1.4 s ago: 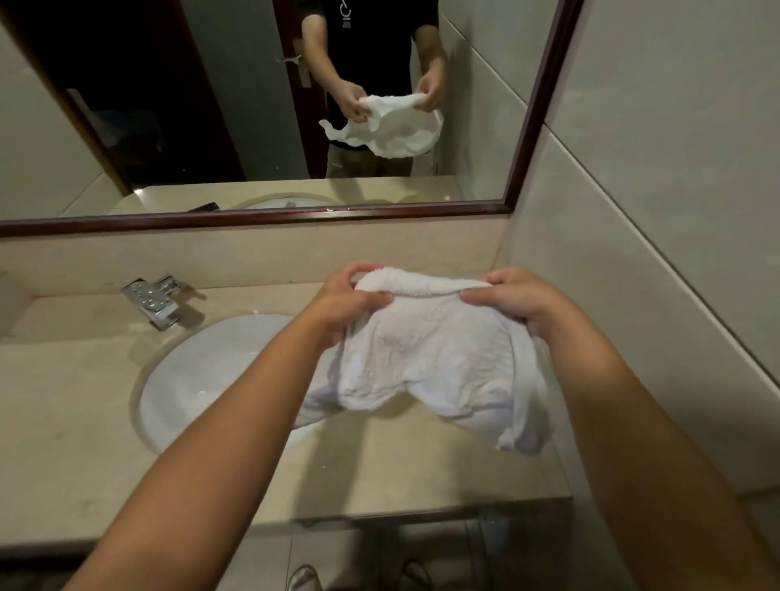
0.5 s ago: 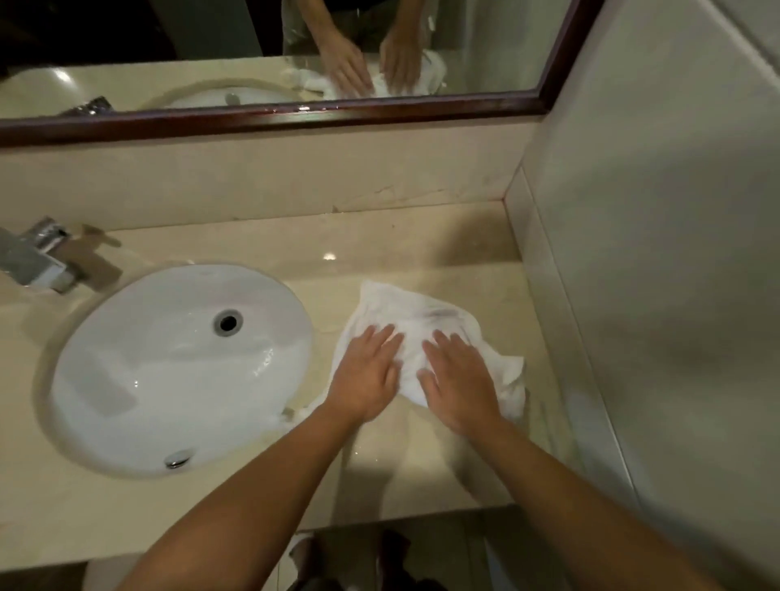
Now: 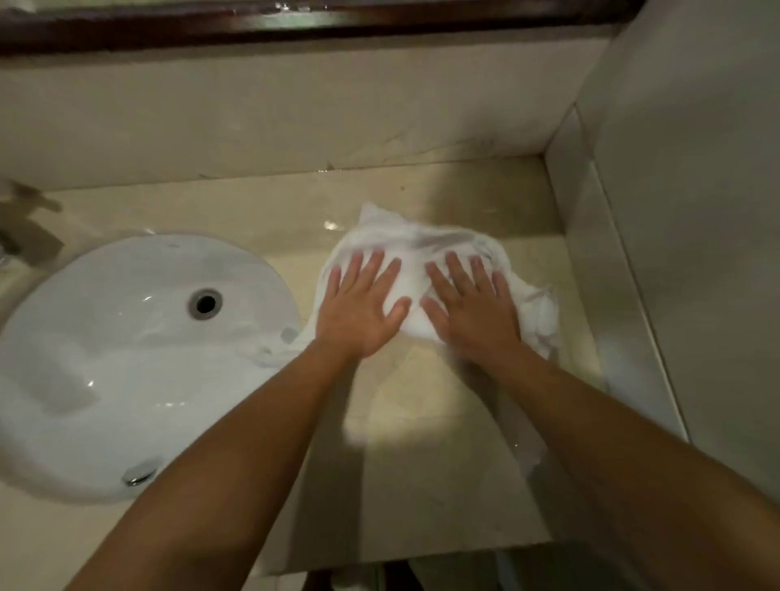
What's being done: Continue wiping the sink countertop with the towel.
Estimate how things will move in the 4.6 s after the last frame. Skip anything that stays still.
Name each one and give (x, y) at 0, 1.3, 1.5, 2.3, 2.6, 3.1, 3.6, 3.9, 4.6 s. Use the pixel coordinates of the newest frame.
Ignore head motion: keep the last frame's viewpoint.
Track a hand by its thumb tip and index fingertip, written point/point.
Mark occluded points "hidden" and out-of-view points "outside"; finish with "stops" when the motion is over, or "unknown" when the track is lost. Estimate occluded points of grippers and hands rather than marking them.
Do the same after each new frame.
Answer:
white towel: (417, 278) (407, 374) (410, 325) (217, 523) (216, 514) (451, 467) (520, 404) (502, 317) (406, 276)
left hand: (405, 296)/(395, 257) (390, 397)/(382, 353) (392, 342)/(381, 305) (172, 546)/(183, 490) (173, 537)/(169, 483) (432, 489)/(419, 439) (506, 402)/(503, 356) (489, 310)/(484, 276) (385, 287)/(368, 260)
right hand: (427, 300)/(433, 267) (423, 396)/(433, 355) (425, 342)/(434, 305) (221, 549)/(247, 488) (226, 544)/(238, 489) (471, 502)/(482, 453) (537, 421)/(560, 388) (518, 326)/(539, 297) (424, 276)/(427, 248)

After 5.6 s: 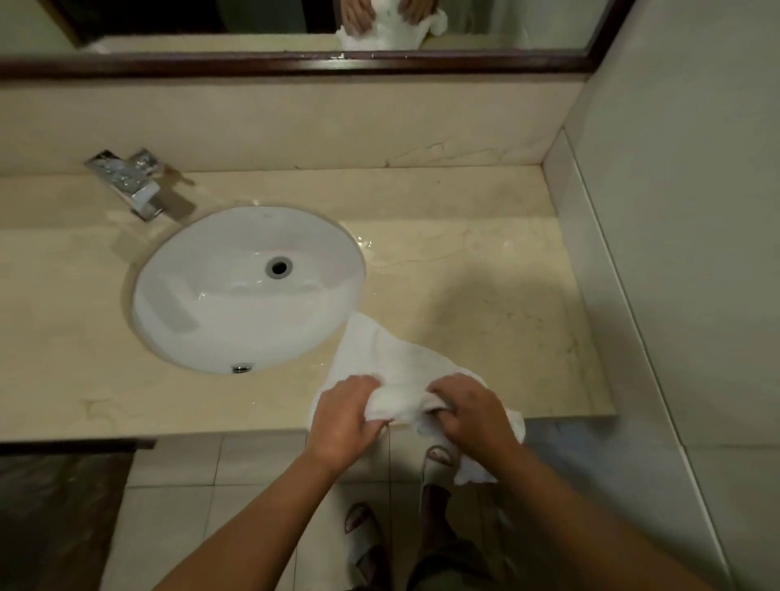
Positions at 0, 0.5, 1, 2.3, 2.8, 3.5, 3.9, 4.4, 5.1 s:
white towel: (402, 384) (459, 280) (444, 351) (403, 219) (405, 237) (323, 387) (247, 403) (359, 372) (399, 208)
left hand: (396, 413)/(382, 391) (437, 255)/(430, 229) (398, 386)/(398, 366) (397, 219)/(388, 202) (400, 239)/(394, 226) (311, 398)/(316, 372) (244, 415)/(242, 386) (357, 381)/(347, 352) (400, 204)/(388, 187)
right hand: (434, 408)/(428, 397) (485, 267)/(488, 236) (457, 444)/(458, 429) (407, 213)/(415, 190) (414, 233)/(426, 213) (332, 388)/(357, 357) (257, 410)/(268, 377) (373, 378)/(384, 346) (406, 205)/(413, 183)

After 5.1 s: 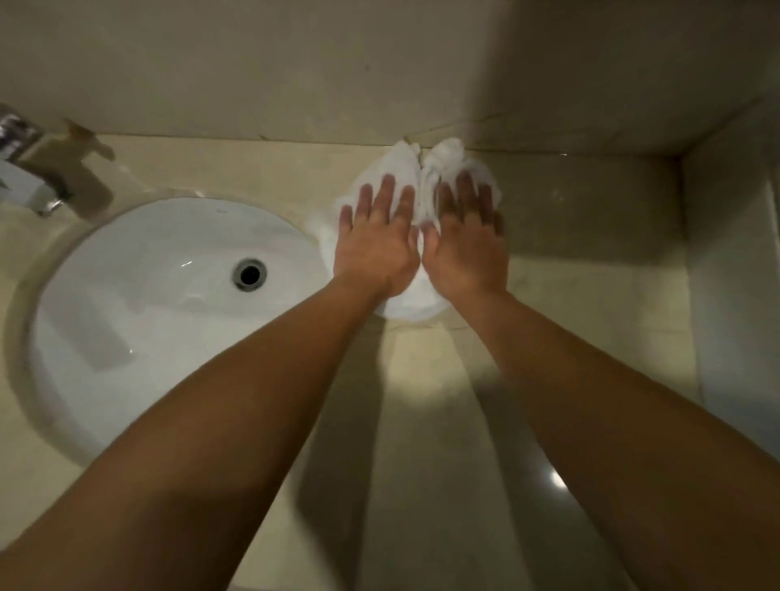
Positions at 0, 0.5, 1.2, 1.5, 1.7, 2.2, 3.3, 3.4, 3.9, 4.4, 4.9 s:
white towel: (418, 225) (446, 348) (508, 297) (575, 212) (586, 218) (619, 412) (110, 519) (102, 518) (343, 488) (398, 322) (417, 222)
left hand: (417, 224)/(404, 186) (440, 363)/(434, 314) (507, 306)/(504, 260) (587, 203)/(570, 164) (589, 225)/(586, 179) (635, 442)/(639, 382) (108, 532)/(109, 485) (92, 536)/(104, 483) (343, 535)/(344, 466) (403, 331)/(400, 282) (422, 225)/(416, 186)
right hand: (429, 224)/(446, 182) (462, 366)/(482, 320) (521, 311)/(538, 272) (605, 200)/(622, 157) (616, 223)/(639, 176) (634, 442)/(643, 399) (101, 547)/(149, 480) (97, 545)/(142, 481) (353, 518)/(386, 463) (408, 332)/(434, 294) (431, 234)/(449, 191)

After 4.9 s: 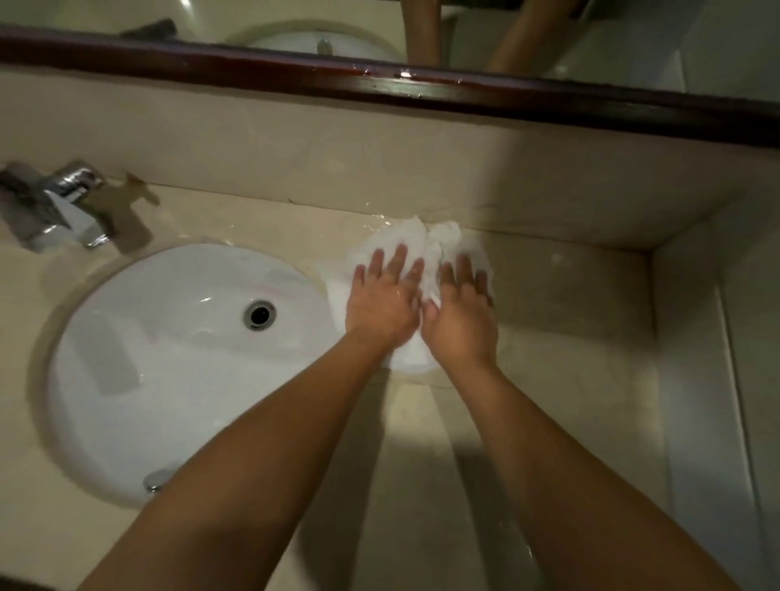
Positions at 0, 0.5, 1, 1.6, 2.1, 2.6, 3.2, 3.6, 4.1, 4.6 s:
white towel: (417, 286) (521, 394) (511, 288) (322, 232) (331, 239) (379, 246) (201, 208) (167, 227) (99, 355) outside
left hand: (421, 290)/(419, 255) (506, 435)/(507, 398) (490, 313)/(496, 303) (300, 235)/(312, 236) (319, 257)/(329, 254) (350, 261)/(363, 255) (184, 218)/(188, 225) (153, 242)/(146, 244) (80, 276)/(51, 322) outside
right hand: (428, 298)/(447, 262) (542, 419)/(593, 414) (516, 298)/(557, 299) (320, 237)/(358, 233) (337, 254)/(365, 223) (377, 264)/(404, 263) (200, 222)/(223, 211) (168, 247)/(181, 237) (105, 301)/(104, 296) outside

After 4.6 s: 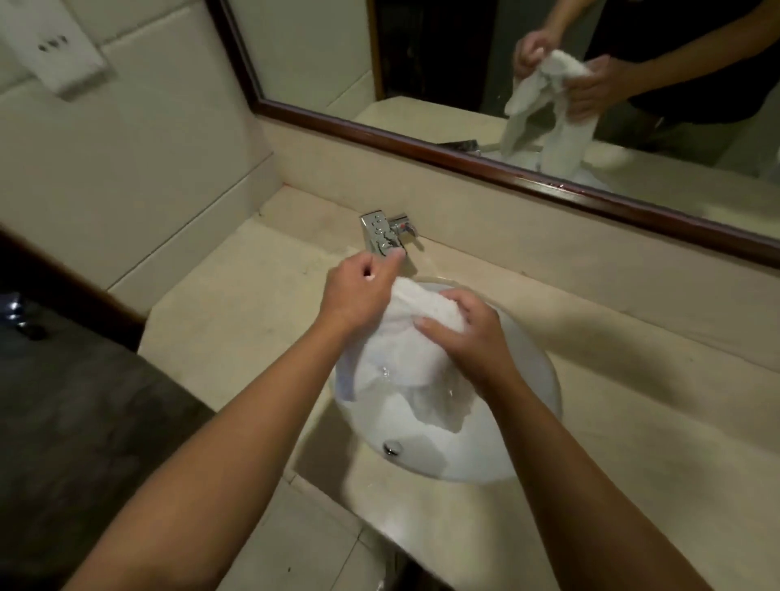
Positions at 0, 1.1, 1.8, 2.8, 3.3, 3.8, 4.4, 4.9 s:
white towel: (405, 351) (275, 387) (293, 390) (452, 524) (316, 430) (253, 358) (248, 386) (192, 319)
left hand: (402, 251)/(378, 283) (247, 423)/(252, 394) (282, 379)/(299, 362) (438, 501)/(439, 484) (298, 409)/(308, 398) (235, 341)/(243, 336) (228, 380)/(244, 365) (170, 318)/(176, 308)
right hand: (414, 322)/(431, 306) (265, 473)/(272, 429) (275, 425)/(301, 396) (445, 551)/(461, 502) (304, 451)/(323, 414) (242, 375)/(258, 349) (236, 418)/(257, 384) (171, 339)/(182, 312)

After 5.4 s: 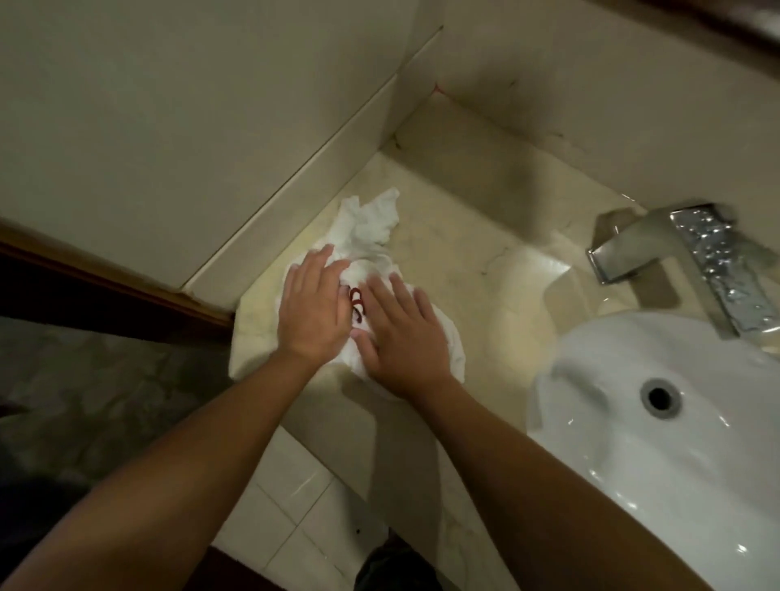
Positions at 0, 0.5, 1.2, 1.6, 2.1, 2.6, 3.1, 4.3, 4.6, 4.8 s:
white towel: (366, 290) (490, 311) (351, 289) (429, 179) (464, 139) (457, 228) (513, 231) (462, 369) (500, 404) (661, 402)
left hand: (341, 285)/(344, 264) (477, 313)/(478, 295) (329, 287)/(331, 268) (412, 173)/(418, 150) (449, 119)/(456, 103) (444, 220)/(450, 207) (509, 227)/(514, 210) (454, 426)/(463, 343) (479, 430)/(494, 381) (625, 428)/(638, 383)
right hand: (358, 328)/(366, 290) (485, 355)/(501, 323) (341, 321)/(351, 285) (420, 199)/(429, 173) (461, 138)/(470, 108) (451, 248)/(457, 221) (522, 248)/(530, 223) (427, 444)/(473, 386) (504, 460)/(521, 448) (711, 474)/(696, 456)

